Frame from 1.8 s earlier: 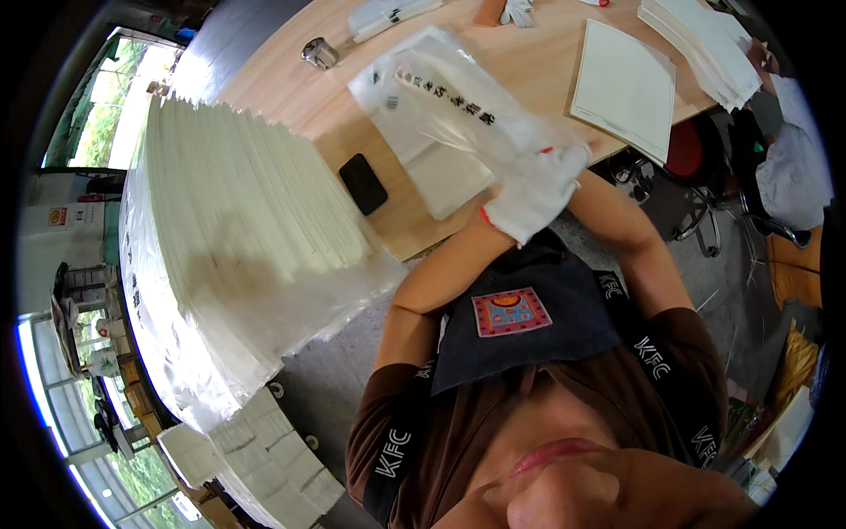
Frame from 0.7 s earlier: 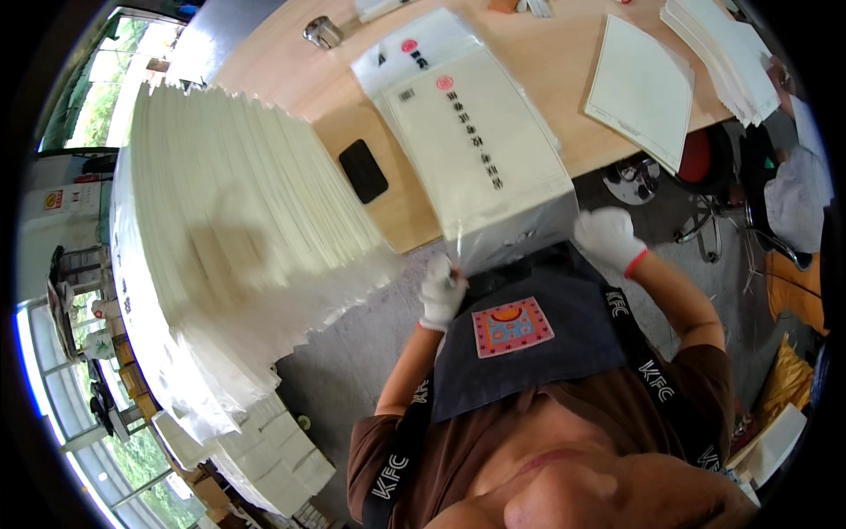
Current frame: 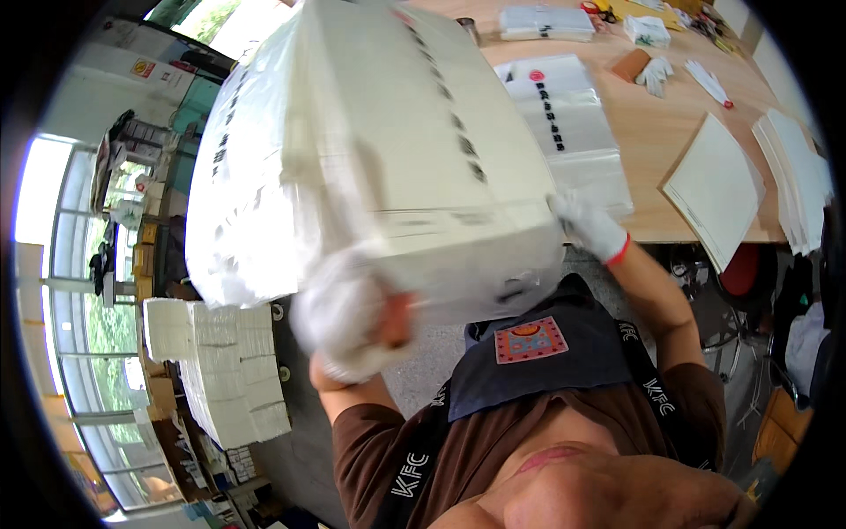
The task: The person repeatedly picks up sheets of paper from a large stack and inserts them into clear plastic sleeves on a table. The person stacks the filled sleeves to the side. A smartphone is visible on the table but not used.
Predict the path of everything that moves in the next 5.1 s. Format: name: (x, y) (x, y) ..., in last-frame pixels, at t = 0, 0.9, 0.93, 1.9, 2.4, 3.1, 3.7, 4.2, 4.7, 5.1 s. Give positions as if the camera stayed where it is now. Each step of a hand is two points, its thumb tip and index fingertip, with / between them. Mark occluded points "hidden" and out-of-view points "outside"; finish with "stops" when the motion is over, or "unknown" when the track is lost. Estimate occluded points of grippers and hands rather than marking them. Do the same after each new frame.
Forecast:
clear printed plastic sleeve: (568, 130) (568, 130) (570, 139) (579, 139) (576, 138) (588, 155) (582, 178) (573, 162) (571, 144) (563, 146)
cream paper sheets: (714, 188) (714, 188) (714, 188) (714, 188) (714, 188) (670, 207) (651, 220) (600, 182) (580, 203) (581, 181)
left hand: (355, 284)/(340, 272) (552, 210)/(549, 200) (560, 199)/(556, 190) (536, 113)/(531, 101) (568, 184)/(574, 178) (627, 196)/(630, 200) (640, 280)/(639, 215) (529, 112)/(540, 92) (579, 225)/(585, 215) (577, 217)/(582, 210)
right hand: (539, 196)/(520, 193) (548, 264)/(545, 276) (555, 261)/(552, 274) (581, 180)/(584, 196) (565, 210)/(563, 189) (628, 232)/(632, 227) (647, 228)/(652, 233) (650, 249)/(654, 240) (581, 201)/(584, 190) (578, 237)/(587, 214)

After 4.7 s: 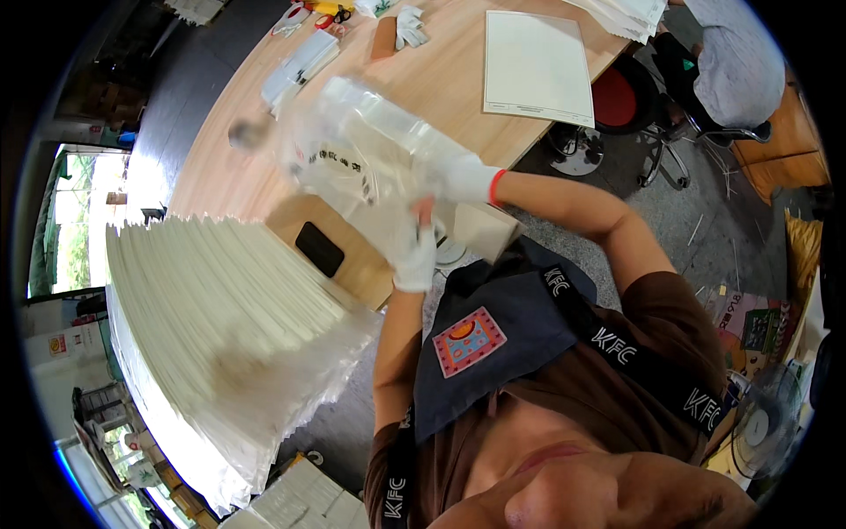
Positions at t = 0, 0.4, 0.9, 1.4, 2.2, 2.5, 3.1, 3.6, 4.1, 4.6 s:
clear printed plastic sleeve: (357, 172) (372, 168) (412, 211) (415, 204) (187, 338) (176, 381) (170, 433) hidden hidden hidden
cream paper sheets: (430, 192) (415, 174) (414, 211) (415, 194) (132, 382) (143, 389) hidden hidden hidden hidden
clear printed plastic sleeve: (345, 125) (345, 125) (345, 125) (345, 125) (345, 125) (345, 125) (369, 160) (377, 164) (368, 159) (364, 169)
left hand: (438, 214)/(436, 203) (436, 205)/(437, 195) (412, 309)/(407, 315) (417, 318)/(415, 320) (212, 515)/(194, 506) (181, 472)/(181, 459) (411, 206)/(405, 202) (395, 167)/(397, 177) (394, 152)/(389, 145) (434, 180)/(436, 171)
right hand: (428, 190)/(427, 176) (450, 221)/(440, 197) (516, 238)/(523, 232) (530, 232)/(539, 233) (242, 243)/(259, 244) (145, 345)/(195, 323) (457, 148)/(459, 168) (440, 175)/(441, 186) (409, 160)/(412, 162) (481, 169)/(477, 159)

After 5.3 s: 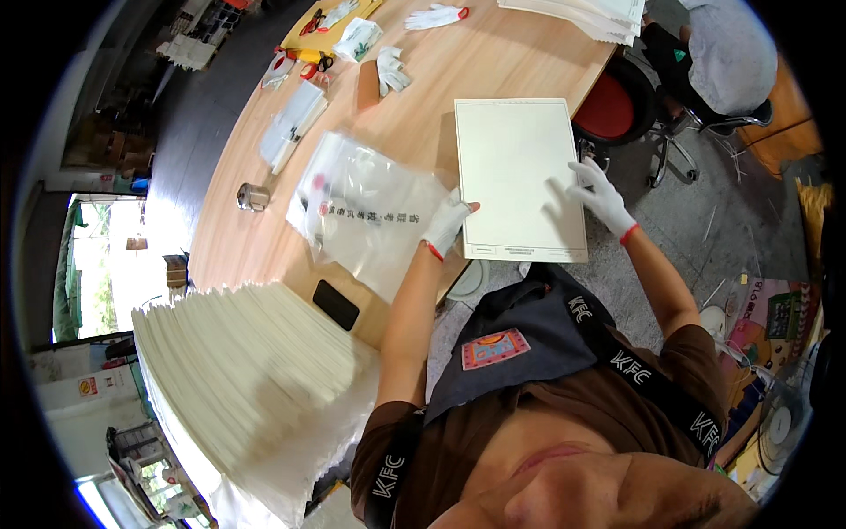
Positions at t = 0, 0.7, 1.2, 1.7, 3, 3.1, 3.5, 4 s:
clear printed plastic sleeve: (381, 220) (381, 245) (351, 220) (367, 230) (414, 277) (416, 271) (419, 274) (424, 272)
cream paper sheets: (520, 179) (453, 200) (433, 261) (405, 266) (405, 285) (405, 280) (402, 281) (398, 284)
left hand: (479, 203)/(480, 191) (365, 230)/(365, 201) (437, 306)/(428, 290) (419, 246)/(419, 235) (462, 369)/(452, 376) (451, 358)/(443, 367) (453, 366)/(447, 371) (451, 365)/(444, 372)
right hand: (567, 196)/(565, 176) (519, 221)/(522, 204) (451, 231)/(448, 235) (438, 258)/(422, 231) (538, 310)/(544, 296) (533, 298)/(542, 287) (503, 244)/(504, 236) (401, 190)/(393, 165)

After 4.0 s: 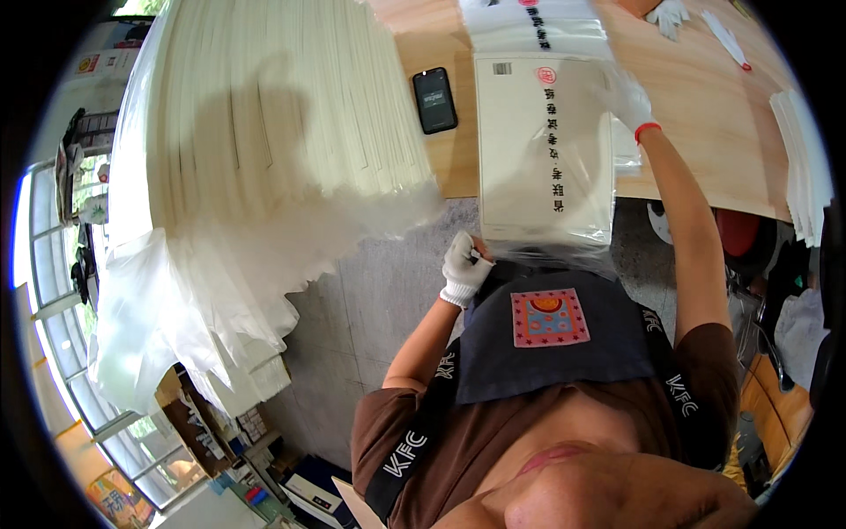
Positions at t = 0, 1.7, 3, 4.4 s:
clear printed plastic sleeve: (546, 159) (557, 144) (189, 161) (144, 220)
cream paper sheets: (545, 149) (553, 133) (187, 151) hidden
left hand: (485, 252)/(478, 253) (513, 232)/(512, 233) (133, 242)/(132, 229) (489, 228)/(495, 213)
right hand: (592, 87)/(604, 64) (639, 204)/(636, 210) (172, 62)/(218, 39) (540, 241)/(540, 229)

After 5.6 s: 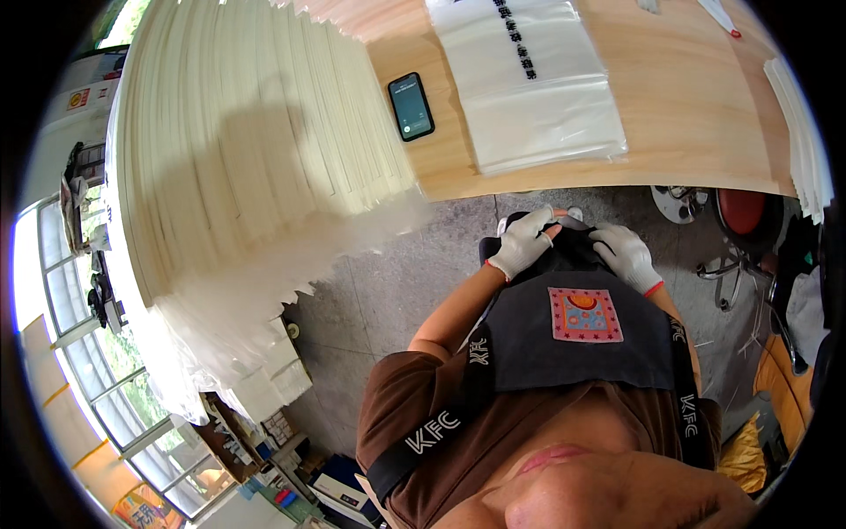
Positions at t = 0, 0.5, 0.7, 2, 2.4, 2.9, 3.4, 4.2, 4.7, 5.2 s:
thick stack of cream paper: (801, 139) (801, 139) (801, 139) hidden (782, 150) (728, 129) stops
left hand: (557, 230)/(562, 215) (587, 201)/(595, 191) (679, 171)/(683, 163) (780, 103)/(779, 106) (724, 86)/(728, 91) (638, 98)/(628, 77) (445, 117)/(403, 103) (431, 94)/(391, 91) (570, 156)/(561, 145) (566, 123)/(561, 126)
right hand: (599, 247)/(597, 236) (599, 244)/(598, 234) (664, 261)/(664, 250) unknown

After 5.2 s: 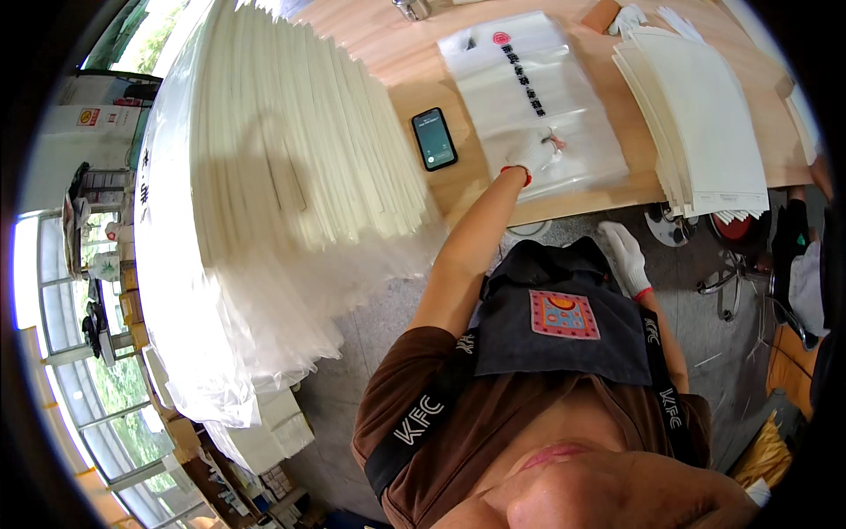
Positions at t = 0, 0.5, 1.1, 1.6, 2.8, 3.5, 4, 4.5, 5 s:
clear printed plastic sleeve: (535, 112) (540, 117) (582, 137) (550, 124) (552, 142) (574, 126) (536, 150) (543, 193) (544, 171)
cream paper sheets: hidden hidden hidden (716, 126) (644, 166) (588, 138) (551, 185) (543, 188) (543, 162)
left hand: (559, 144)/(555, 148) (532, 94)/(529, 81) (631, 236)/(645, 233) (616, 184)/(621, 177) (568, 122)/(565, 91) (638, 219)/(654, 212) (531, 230)/(534, 219) (503, 291)/(501, 287) (496, 249)/(493, 246)
right hand: (611, 231)/(602, 227) (575, 142)/(581, 152) (579, 203)/(582, 195) (695, 215)/(699, 193) (660, 245)/(665, 223) (593, 155)/(594, 138) (617, 201)/(622, 189) (611, 283)/(617, 284) (623, 231)/(618, 232)

